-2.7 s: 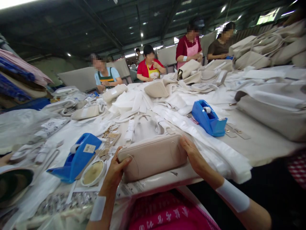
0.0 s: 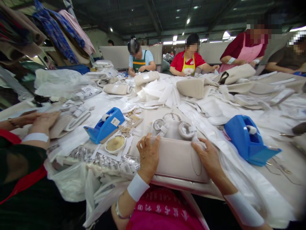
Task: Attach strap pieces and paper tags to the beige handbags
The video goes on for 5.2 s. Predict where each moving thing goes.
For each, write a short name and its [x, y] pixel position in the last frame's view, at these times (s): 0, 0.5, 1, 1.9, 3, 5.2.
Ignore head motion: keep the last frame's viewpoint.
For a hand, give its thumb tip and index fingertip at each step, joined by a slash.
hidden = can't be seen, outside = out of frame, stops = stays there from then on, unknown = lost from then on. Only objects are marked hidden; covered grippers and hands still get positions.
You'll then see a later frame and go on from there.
left hand: [155, 145]/[158, 136] [155, 146]/[161, 139] [162, 132]/[162, 125] [162, 124]/[154, 119] [165, 116]/[169, 111] unknown
right hand: [194, 143]/[198, 139] [178, 130]/[172, 128] [170, 133]/[165, 131] [169, 133]/[164, 130] [169, 133]/[164, 126] unknown

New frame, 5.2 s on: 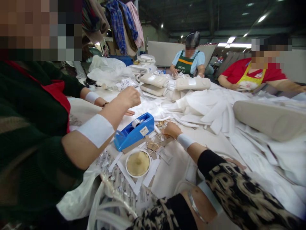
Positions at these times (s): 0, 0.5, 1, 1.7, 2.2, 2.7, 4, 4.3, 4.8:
brown paper tag: hidden hidden [282, 190] outside outside outside outside outside hidden

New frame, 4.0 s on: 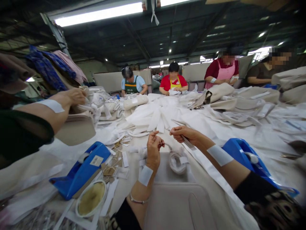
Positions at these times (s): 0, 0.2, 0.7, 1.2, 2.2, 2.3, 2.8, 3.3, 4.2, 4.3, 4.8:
brown paper tag: [187, 142] [188, 134] hidden hidden [180, 140] [179, 139] [172, 134] [168, 136] [163, 137] stops
left hand: [161, 136]/[158, 132] [164, 143]/[165, 142] [164, 149]/[167, 148] [163, 149]/[164, 147] [163, 145]/[160, 144] [163, 144]/[160, 143] [162, 140]/[159, 141] [156, 137]/[154, 136] [155, 135]/[151, 133] [155, 135]/[150, 133] [158, 140]/[157, 134]
right hand: [172, 133]/[172, 135] [172, 125]/[173, 128] [164, 145]/[167, 147] unknown

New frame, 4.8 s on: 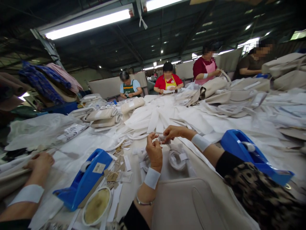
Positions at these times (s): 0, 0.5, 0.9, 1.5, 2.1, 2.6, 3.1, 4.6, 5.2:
brown paper tag: [162, 139] [159, 136] [166, 137] [173, 138] [178, 134] [183, 135] hidden hidden hidden
long white wrapping strip: hidden hidden hidden hidden hidden hidden hidden [207, 158] [204, 175]
left hand: [157, 141]/[155, 135] [158, 140]/[157, 132] [164, 140]/[165, 139] [163, 147]/[168, 145] [166, 146]/[171, 141] [159, 144]/[164, 142] [162, 148]/[168, 147] [163, 151]/[168, 151] [174, 146]/[165, 132]
right hand: [165, 142]/[168, 140] [162, 140]/[164, 139] [169, 141]/[167, 139] [173, 140]/[175, 142] [178, 135]/[176, 133] [182, 134]/[182, 135] [163, 190]/[157, 193] [190, 137]/[193, 136] [170, 142]/[169, 143]

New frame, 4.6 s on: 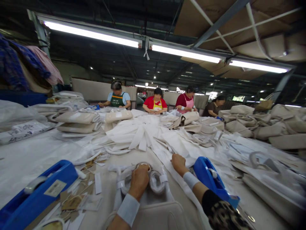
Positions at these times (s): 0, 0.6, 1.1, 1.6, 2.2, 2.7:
long white wrapping strip: [184, 182] [184, 198] [192, 227] [165, 193] [242, 219] hidden
left hand: [145, 170]/[150, 171] [159, 166]/[153, 150] [150, 162]/[155, 156] [149, 165]/[155, 156] [148, 162]/[148, 165] [155, 167]/[149, 174]
right hand: [171, 159]/[174, 158] [157, 161]/[156, 162] outside [161, 184]/[165, 158] [232, 191]/[224, 175] unknown

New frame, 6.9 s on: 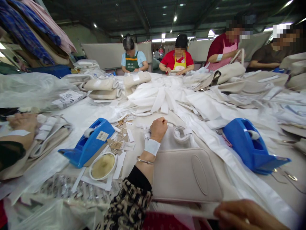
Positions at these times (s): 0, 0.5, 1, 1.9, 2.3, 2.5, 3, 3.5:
left hand: [166, 121]/[166, 124] [166, 127]/[165, 128] [164, 127]/[165, 128] [166, 125]/[165, 127] [165, 125]/[165, 127] [164, 122]/[165, 124] [167, 119]/[166, 123] [157, 113]/[160, 118]
right hand: [215, 215]/[222, 227] [172, 127]/[168, 130] [172, 128]/[169, 130] [173, 126]/[170, 126] [173, 125]/[169, 124] [173, 126]/[169, 125] [173, 124]/[169, 124] [165, 125]/[165, 125]

